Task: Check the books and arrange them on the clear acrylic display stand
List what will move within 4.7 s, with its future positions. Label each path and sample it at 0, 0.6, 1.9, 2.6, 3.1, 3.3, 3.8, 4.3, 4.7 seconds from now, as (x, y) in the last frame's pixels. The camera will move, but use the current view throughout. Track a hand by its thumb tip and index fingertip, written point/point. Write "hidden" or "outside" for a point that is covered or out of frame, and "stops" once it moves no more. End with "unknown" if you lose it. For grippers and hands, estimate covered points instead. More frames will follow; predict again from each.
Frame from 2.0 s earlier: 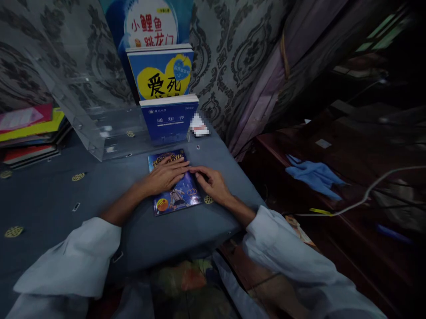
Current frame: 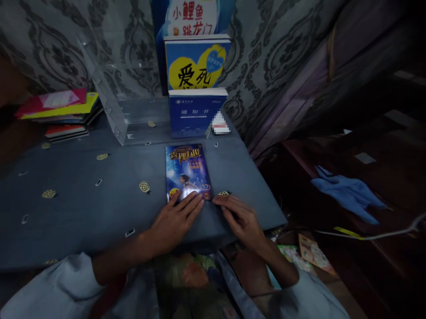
left hand: (189, 218)/(204, 203) (170, 224)/(179, 208) (170, 220)/(179, 209) (177, 212)/(183, 204) (195, 203)/(204, 185) (172, 201)/(187, 186) (192, 186)/(196, 174) (201, 175)/(198, 167) (201, 172)/(198, 168)
right hand: (223, 207)/(210, 203) (210, 209)/(194, 205) (171, 158)/(169, 147) (193, 155)/(189, 146) (204, 141)/(197, 142) (207, 140)/(201, 149) (213, 146)/(205, 155) (216, 144)/(207, 154) (221, 142)/(208, 152)

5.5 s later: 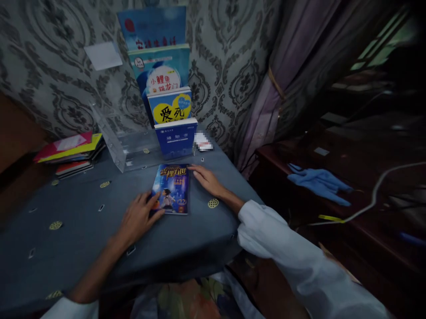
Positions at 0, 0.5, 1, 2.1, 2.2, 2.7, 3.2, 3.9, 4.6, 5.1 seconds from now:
left hand: (161, 208)/(160, 192) (180, 210)/(176, 195) (186, 206)/(183, 196) (171, 179)/(167, 169) stops
right hand: (193, 170)/(187, 170) (190, 168)/(184, 168) (188, 172)/(183, 175) (180, 203)/(178, 180) (179, 198)/(177, 177) (176, 173)/(179, 162) (176, 175)/(178, 164) stops

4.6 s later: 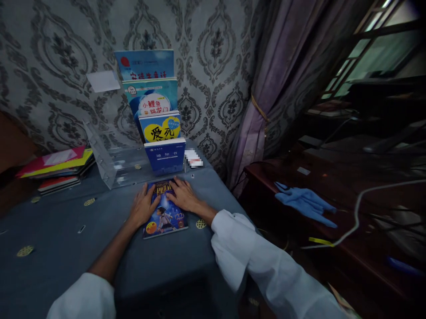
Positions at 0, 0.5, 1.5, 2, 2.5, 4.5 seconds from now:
dark blue illustrated book with gold title: (164, 207) (164, 207) (164, 207) (164, 207) (164, 207) (164, 138)
left hand: (158, 195)/(154, 186) (158, 196)/(154, 185) (159, 195)/(155, 185) (158, 195)/(155, 185) (158, 195)/(154, 185) (150, 144)/(147, 135)
right hand: (166, 194)/(169, 182) (166, 194)/(169, 181) (164, 221)/(166, 202) (163, 200)/(163, 187) (164, 194)/(168, 181) (178, 139)/(179, 133)

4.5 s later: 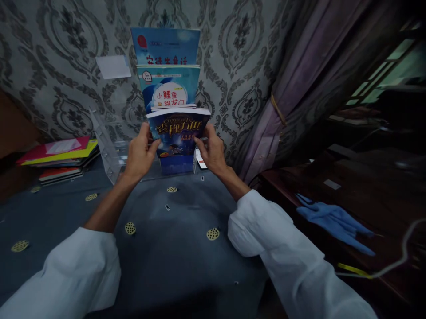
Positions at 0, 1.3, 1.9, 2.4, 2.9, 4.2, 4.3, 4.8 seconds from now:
dark blue illustrated book with gold title: (178, 134) (178, 154) stops
left hand: (161, 140)/(159, 129) (163, 158)/(158, 146) (162, 158)/(158, 145) (161, 158)/(157, 145) (160, 158)/(157, 145) (148, 164)/(149, 150) (131, 162)/(134, 151) (80, 151)/(71, 146)
right hand: (194, 137)/(195, 130) (193, 157)/(190, 149) (193, 160)/(189, 150) (192, 160)/(189, 153) (192, 160)/(189, 154) (188, 172)/(193, 156) (185, 180)/(188, 163) (178, 190)/(174, 182)

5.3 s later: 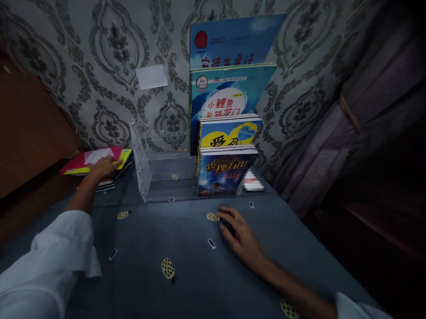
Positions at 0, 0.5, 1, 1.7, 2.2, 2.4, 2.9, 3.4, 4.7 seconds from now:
pink booklet with white label: (95, 159) (94, 163) (92, 169) (96, 222) (96, 228) (100, 230) (134, 270) (205, 259) (207, 261)
left hand: (121, 159)/(114, 162) (107, 175)/(108, 169) (96, 188)/(103, 175) (80, 265)/(100, 238) (92, 218)/(87, 210) (89, 227)/(88, 214) (124, 257)/(131, 232) (192, 241)/(194, 219) (194, 237)/(189, 212)
right hand: (221, 224)/(211, 214) (219, 225)/(210, 219) (219, 227)/(209, 220) (217, 228)/(208, 223) (217, 229)/(208, 223) (217, 230)/(207, 224) (216, 230)/(207, 224) (221, 225)/(209, 220) (210, 224)/(209, 204)

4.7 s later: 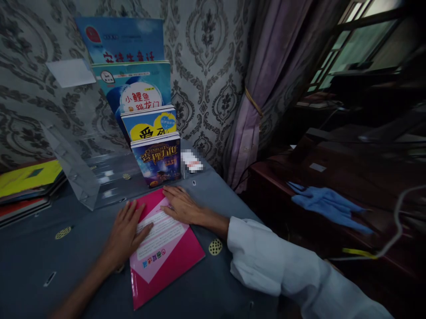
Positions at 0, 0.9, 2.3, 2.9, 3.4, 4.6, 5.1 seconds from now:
pink booklet with white label: (162, 241) (161, 232) (155, 232) (158, 233) (157, 232) (166, 269) (171, 281)
left hand: (149, 225)/(144, 205) (160, 239)/(163, 212) (177, 266)/(177, 261) (136, 206)/(137, 203) (136, 233)/(136, 217) outside/(152, 306) outside/(157, 309)
right hand: (160, 208)/(160, 192) (164, 202)/(159, 194) (175, 233)/(166, 222) (175, 242)/(167, 227) (174, 243)/(168, 225) outside/(180, 270) outside/(185, 285)

